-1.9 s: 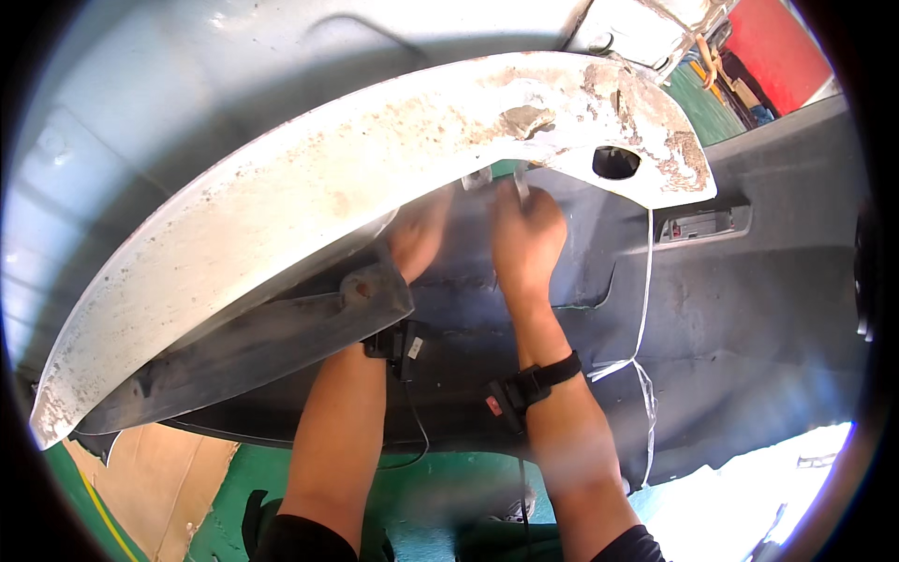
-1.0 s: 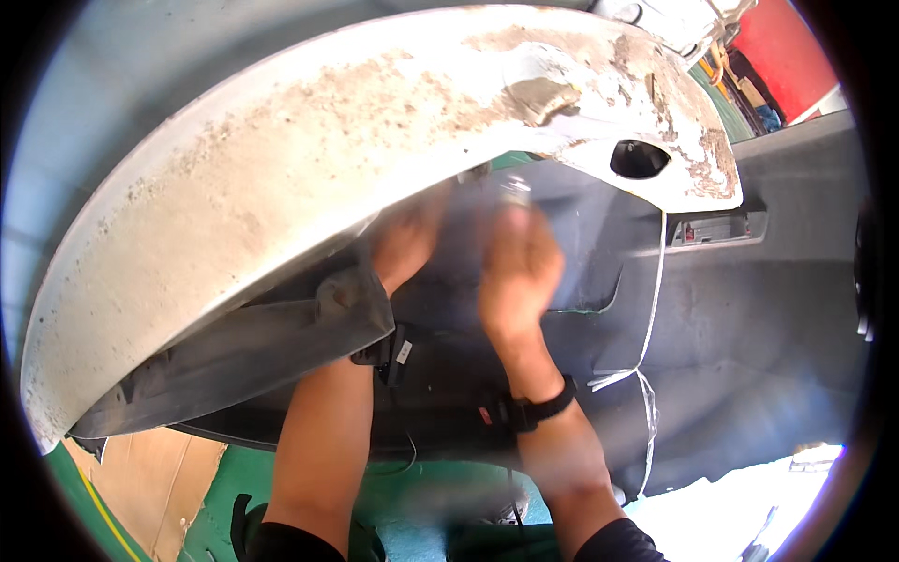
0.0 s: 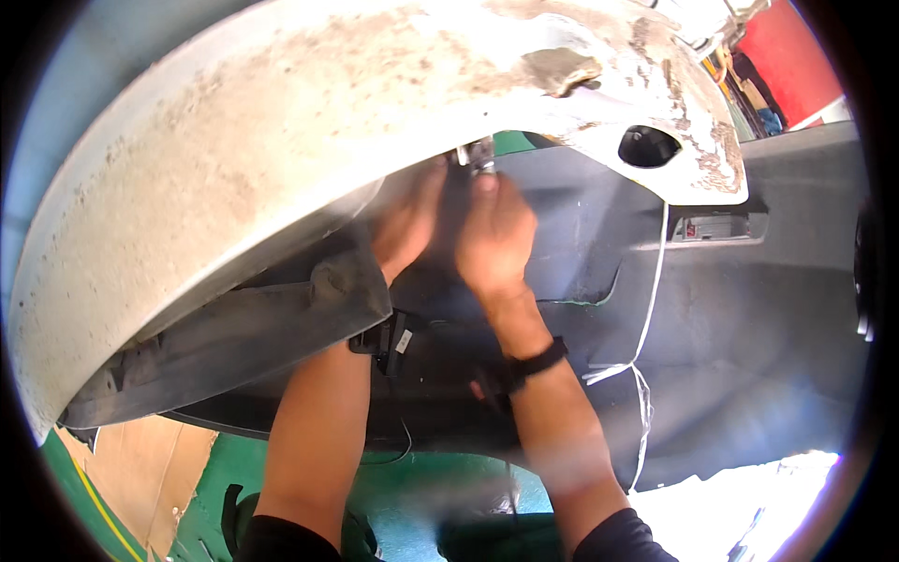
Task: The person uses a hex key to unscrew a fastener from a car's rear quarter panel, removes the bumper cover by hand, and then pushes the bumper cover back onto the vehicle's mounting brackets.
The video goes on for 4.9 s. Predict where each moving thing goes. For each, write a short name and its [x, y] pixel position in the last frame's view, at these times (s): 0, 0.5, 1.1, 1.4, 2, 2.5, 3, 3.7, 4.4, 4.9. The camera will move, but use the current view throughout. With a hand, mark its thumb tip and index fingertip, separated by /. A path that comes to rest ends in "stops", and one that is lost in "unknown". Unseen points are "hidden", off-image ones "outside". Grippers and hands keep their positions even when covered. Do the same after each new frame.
forked metal clip remover: [485, 166] [491, 165] [492, 171] [579, 209] [498, 157] [519, 177] [546, 213] [538, 215] [393, 349] hidden
left hand: [431, 165]/[434, 166] [432, 162]/[432, 171] [446, 164]/[447, 176] [441, 153]/[438, 170] [444, 164]/[438, 177] [443, 160]/[442, 151] [457, 141]/[462, 128] [465, 143]/[472, 136] [361, 323]/[400, 357] unknown
right hand: [485, 174]/[481, 197] [501, 174]/[494, 196] [499, 171]/[493, 196] [577, 208]/[549, 236] [521, 161]/[522, 188] [530, 177]/[530, 205] [554, 217]/[553, 247] [540, 223]/[527, 229] [416, 373]/[394, 357] [144, 510]/[81, 459]

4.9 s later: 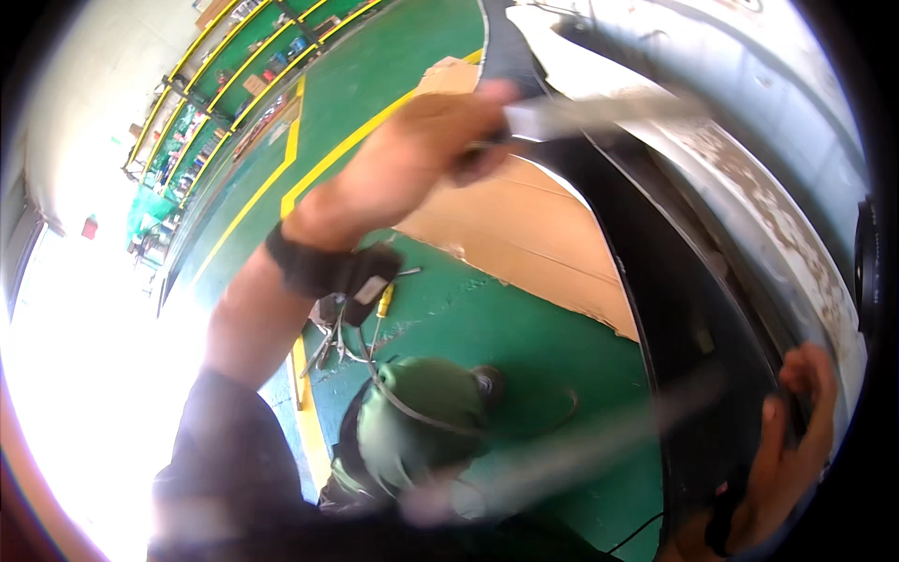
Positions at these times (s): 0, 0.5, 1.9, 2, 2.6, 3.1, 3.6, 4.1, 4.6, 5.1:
forked metal clip remover: [562, 118] [330, 365] hidden hidden hidden hidden hidden hidden hidden hidden
L-shaped metal wrench: hidden [342, 339] [321, 347] [313, 345] [399, 373] [717, 408] hidden hidden hidden hidden
left hand: [494, 83]/[477, 159] [339, 362]/[347, 371] [324, 357]/[326, 355] [333, 353]/[332, 351] [457, 279]/[462, 272] [709, 388]/[730, 398] unknown
right hand: [782, 403]/[807, 345] [694, 329]/[695, 315] [606, 318]/[610, 311] [602, 316]/[605, 307] [608, 368]/[615, 359] [744, 485]/[774, 459] unknown

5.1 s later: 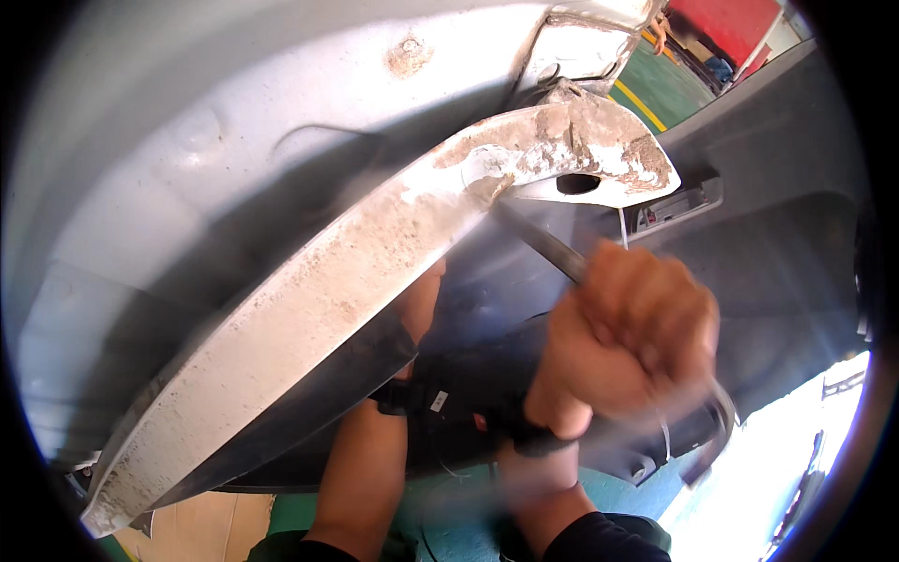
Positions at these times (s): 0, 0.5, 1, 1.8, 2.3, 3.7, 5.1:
L-shaped metal wrench: [625, 309] [620, 316] [654, 353] [639, 355] [643, 360] [687, 328] [685, 329]
small black fastener clip: hidden hidden hidden [443, 229] [435, 225] [639, 299] [648, 313]
left hand: [432, 265]/[430, 210] [466, 272]/[467, 236] [450, 252]/[447, 226] [447, 225]/[446, 211] [442, 225]/[439, 209] [629, 309]/[639, 268] [644, 325]/[651, 304]
right hand: [700, 329]/[652, 359] [675, 308]/[629, 336] [684, 332]/[654, 364] [674, 313]/[657, 355] [652, 308]/[641, 361] [651, 310]/[650, 292] [654, 313]/[654, 300]

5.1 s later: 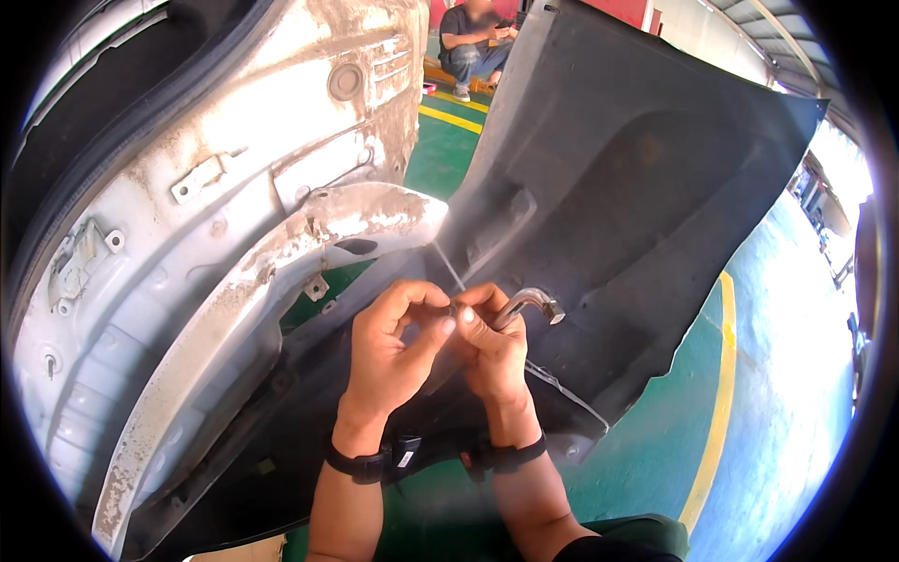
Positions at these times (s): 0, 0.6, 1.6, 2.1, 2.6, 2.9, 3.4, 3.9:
L-shaped metal wrench: [508, 311] [511, 311] [494, 308] [502, 338] [559, 499] [625, 508] outside outside
small black fastener clip: [452, 309] [454, 308] [422, 314] [408, 304] hidden hidden hidden hidden
left hand: [447, 319]/[443, 301] [449, 317]/[442, 309] [426, 324]/[413, 301] [408, 312]/[394, 298] unknown
right hand: [462, 308]/[464, 298] [468, 301]/[457, 301] [436, 290]/[434, 310] [432, 262]/[417, 292] [536, 368]/[527, 381] [619, 366]/[612, 385] unknown

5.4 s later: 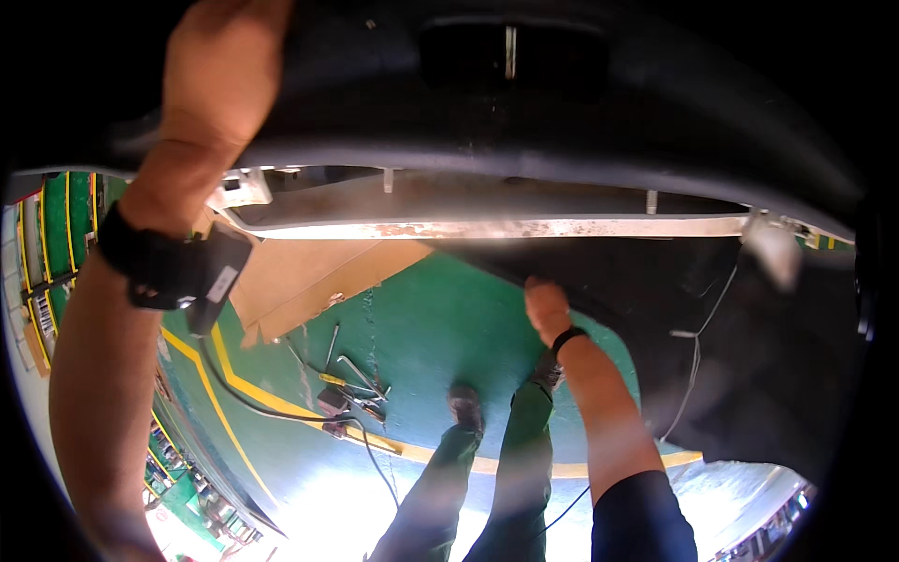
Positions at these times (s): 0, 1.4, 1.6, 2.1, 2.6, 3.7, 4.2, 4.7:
white rear bumper cover with black inside: [590, 274] [287, 408] [243, 402] [243, 402] [151, 299] [137, 282] [319, 241] [251, 248]
left hand: [258, 21]/[274, 13] [234, 41]/[262, 30] [198, 321]/[200, 282] [212, 473]/[219, 473] [260, 518]/[267, 520] [208, 466]/[215, 468] [194, 314]/[202, 318] [176, 231]/[175, 219]
right hand: [535, 293]/[535, 288] [645, 419]/[650, 417] [666, 469]/[676, 460] [136, 261]/[148, 247] [103, 113]/[118, 89] [111, 114]/[120, 100] [250, 268]/[251, 239] [222, 291]/[223, 280]

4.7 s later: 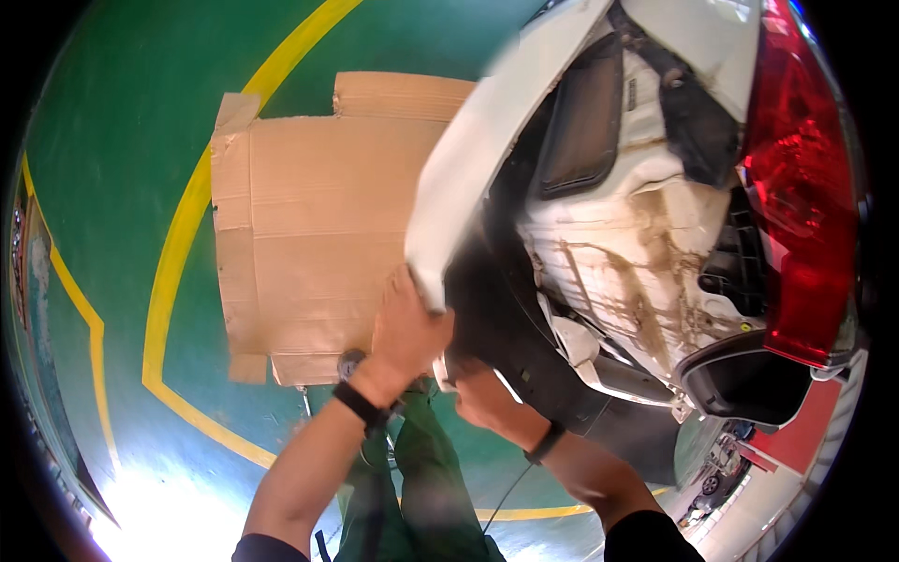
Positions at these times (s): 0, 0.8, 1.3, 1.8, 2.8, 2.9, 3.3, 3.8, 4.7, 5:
white rear bumper cover with black inside: [534, 372] [530, 444] [566, 457] [573, 479] outside outside outside outside [598, 549] [610, 552]
left hand: [435, 306]/[399, 264] [318, 461]/[288, 418] outside outside outside outside outside outside [667, 544]/[659, 539] [660, 544]/[651, 537]
right hand: [457, 397]/[454, 382] [474, 513]/[466, 488] [532, 490]/[536, 476] [520, 516]/[522, 509] outside outside outside outside outside/[597, 561] outside

